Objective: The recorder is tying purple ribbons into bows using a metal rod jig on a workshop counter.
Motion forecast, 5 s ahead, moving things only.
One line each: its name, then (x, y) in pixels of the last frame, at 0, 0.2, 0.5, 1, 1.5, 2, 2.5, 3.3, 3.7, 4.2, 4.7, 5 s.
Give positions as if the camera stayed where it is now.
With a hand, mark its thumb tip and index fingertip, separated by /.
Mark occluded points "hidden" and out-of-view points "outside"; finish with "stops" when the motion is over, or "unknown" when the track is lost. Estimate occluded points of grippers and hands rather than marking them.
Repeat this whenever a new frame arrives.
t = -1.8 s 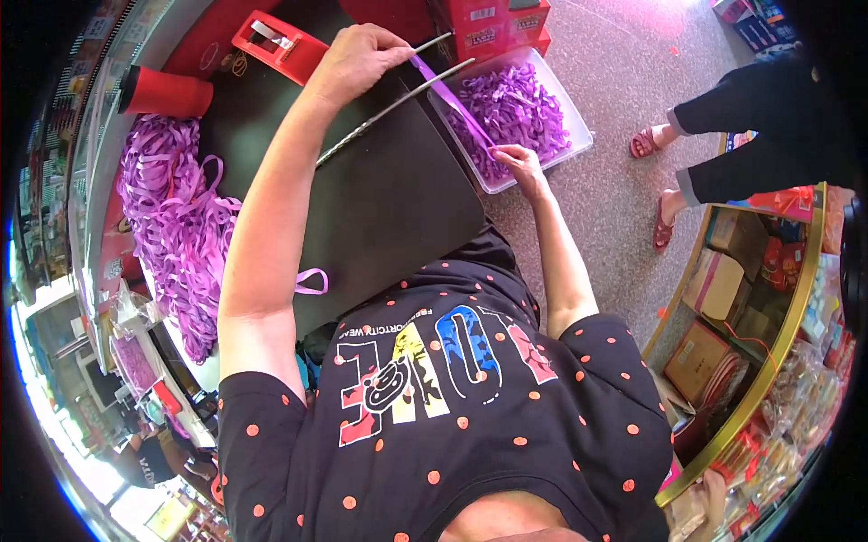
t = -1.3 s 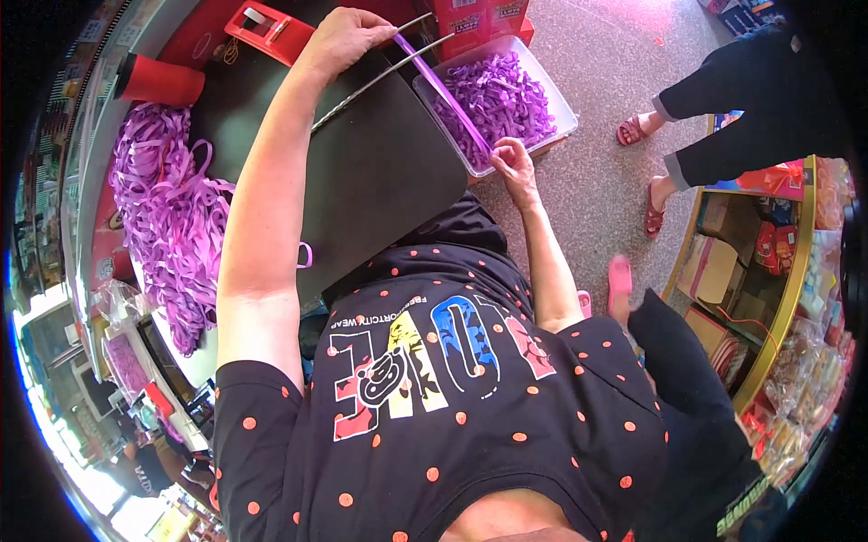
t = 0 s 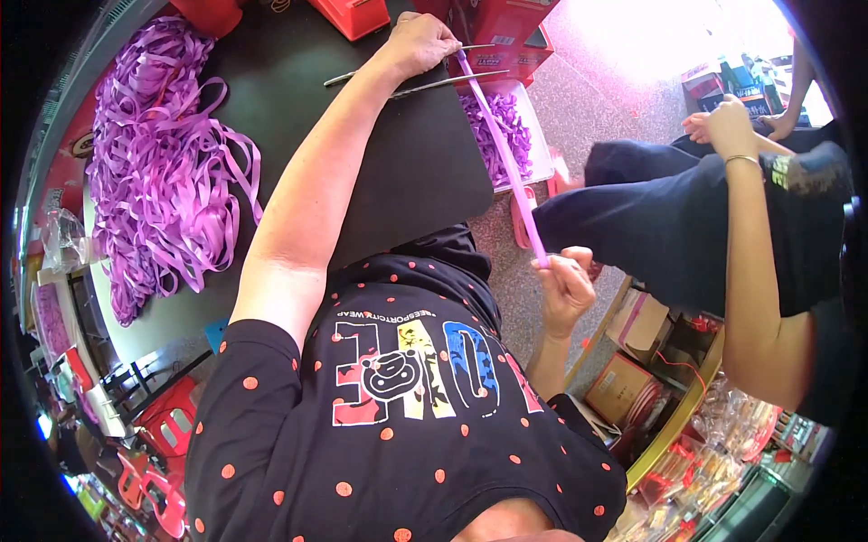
purple ribbon: (502, 146) (536, 142) (481, 17) (462, 64) (479, 113) (482, 86) (464, 56) (469, 66) (468, 63) (471, 64) (477, 66) (479, 66)
left hand: (456, 46)/(447, 42) (455, 45)/(446, 42) (454, 59)/(456, 55) (452, 58)/(453, 48) (454, 61)/(459, 47) (455, 62)/(459, 49) (454, 62)/(452, 54) (508, 98)/(513, 109) (478, 67)/(512, 77) (464, 65)/(492, 82) (478, 66)/(511, 70) (478, 68)/(512, 77)
right hand: (538, 265)/(548, 256) (610, 233)/(611, 210) outside outside (543, 173)/(525, 153) (614, 116)/(572, 69) outside (528, 72)/(504, 80) (522, 49)/(500, 65) outside outside outside

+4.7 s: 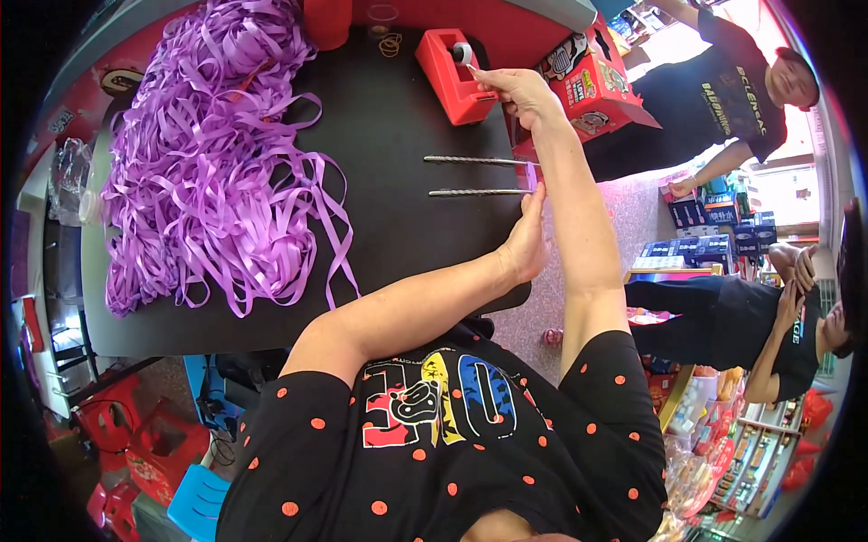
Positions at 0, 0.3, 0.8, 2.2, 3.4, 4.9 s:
piece of clear tape: (471, 66) (486, 62) (486, 100) (569, 202) (529, 180) hidden
left hand: (539, 183)/(552, 186) (537, 184)/(550, 190) (537, 180)/(567, 181) (556, 218)/(536, 188) (557, 219)/(539, 192) (553, 233)/(536, 197)
right hand: (479, 72)/(481, 84) (499, 67)/(497, 74) (488, 104)/(488, 110) (571, 221)/(571, 206) (531, 179)/(535, 178) (536, 179)/(533, 185)

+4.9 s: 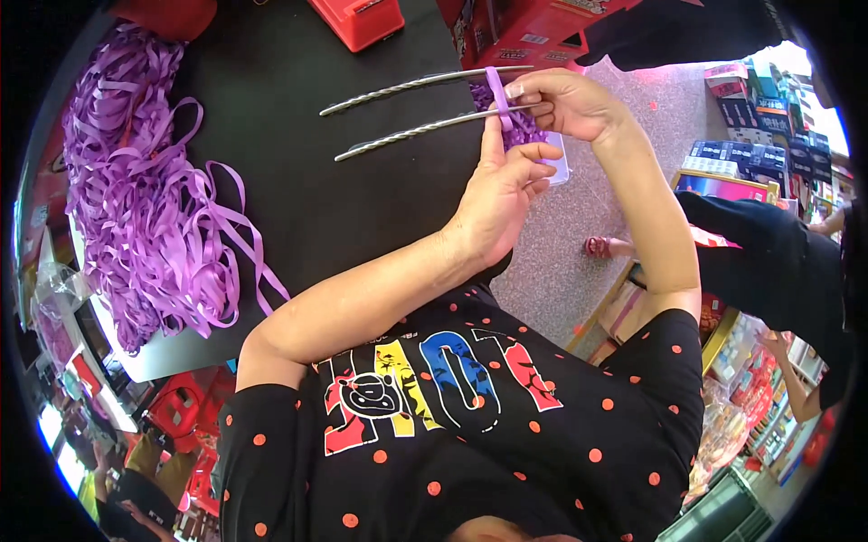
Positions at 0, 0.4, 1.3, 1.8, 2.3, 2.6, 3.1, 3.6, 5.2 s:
purple ribbon: (499, 99) (503, 96) (502, 101) (500, 97) (502, 85) (507, 91) (519, 98) (527, 71) hidden
left hand: (542, 168)/(518, 111) (540, 171)/(517, 106) (533, 173)/(518, 111) (540, 178)/(508, 113) (544, 175)/(512, 108) (546, 177)/(519, 107) (565, 151)/(565, 128) (524, 131)/(560, 69) unknown
right hand: (516, 85)/(513, 94) (539, 71)/(529, 86) (483, 100)/(472, 101) (522, 88)/(522, 88) (495, 101)/(528, 92) (514, 94)/(521, 94) (524, 93)/(530, 107) (528, 56)/(518, 51) (170, 306)/(166, 295)

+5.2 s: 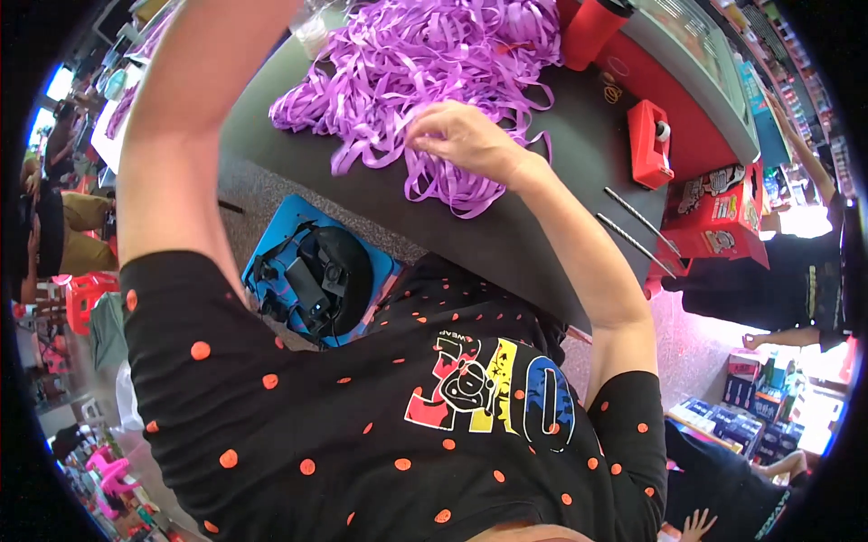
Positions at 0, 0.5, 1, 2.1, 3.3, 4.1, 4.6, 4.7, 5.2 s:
purple ribbon: (355, 149) (681, 216) (696, 334) (660, 238) (647, 249) (622, 256) (628, 262) (624, 261) (616, 263)
left hand: outside (714, 199)/(706, 159) (741, 289)/(725, 294) (678, 229)/(676, 223) (661, 240)/(660, 232) stops
right hand: (419, 148)/(416, 139) (730, 170)/(713, 175) (733, 353)/(723, 343) (659, 256)/(649, 251) (653, 252)/(647, 243) (591, 283)/(589, 281) (620, 279)/(617, 276) (608, 281)/(607, 283) (580, 294)/(585, 294)

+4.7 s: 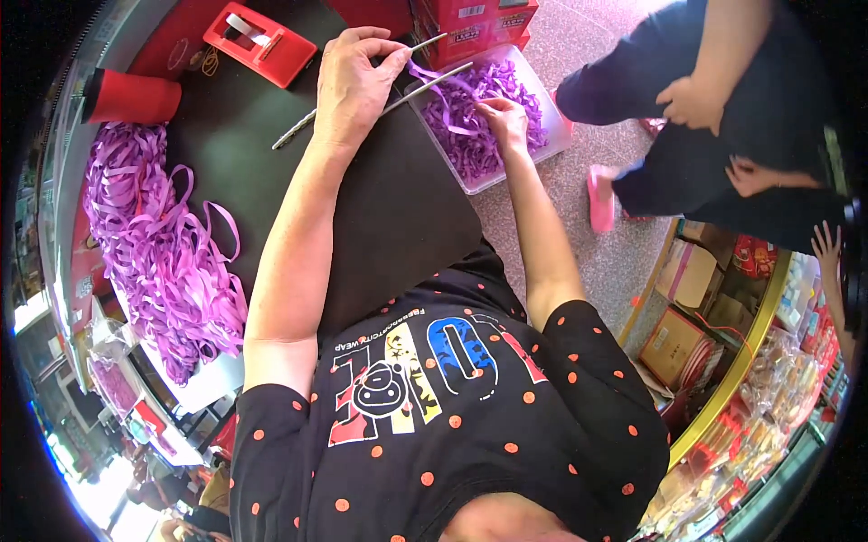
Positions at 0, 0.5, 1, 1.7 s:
purple ribbon: (443, 92) (442, 102) (445, 129) (479, 148)
right hand: (477, 106)/(481, 106) (474, 144)/(479, 136) (486, 206)/(482, 197) (533, 262)/(539, 253)

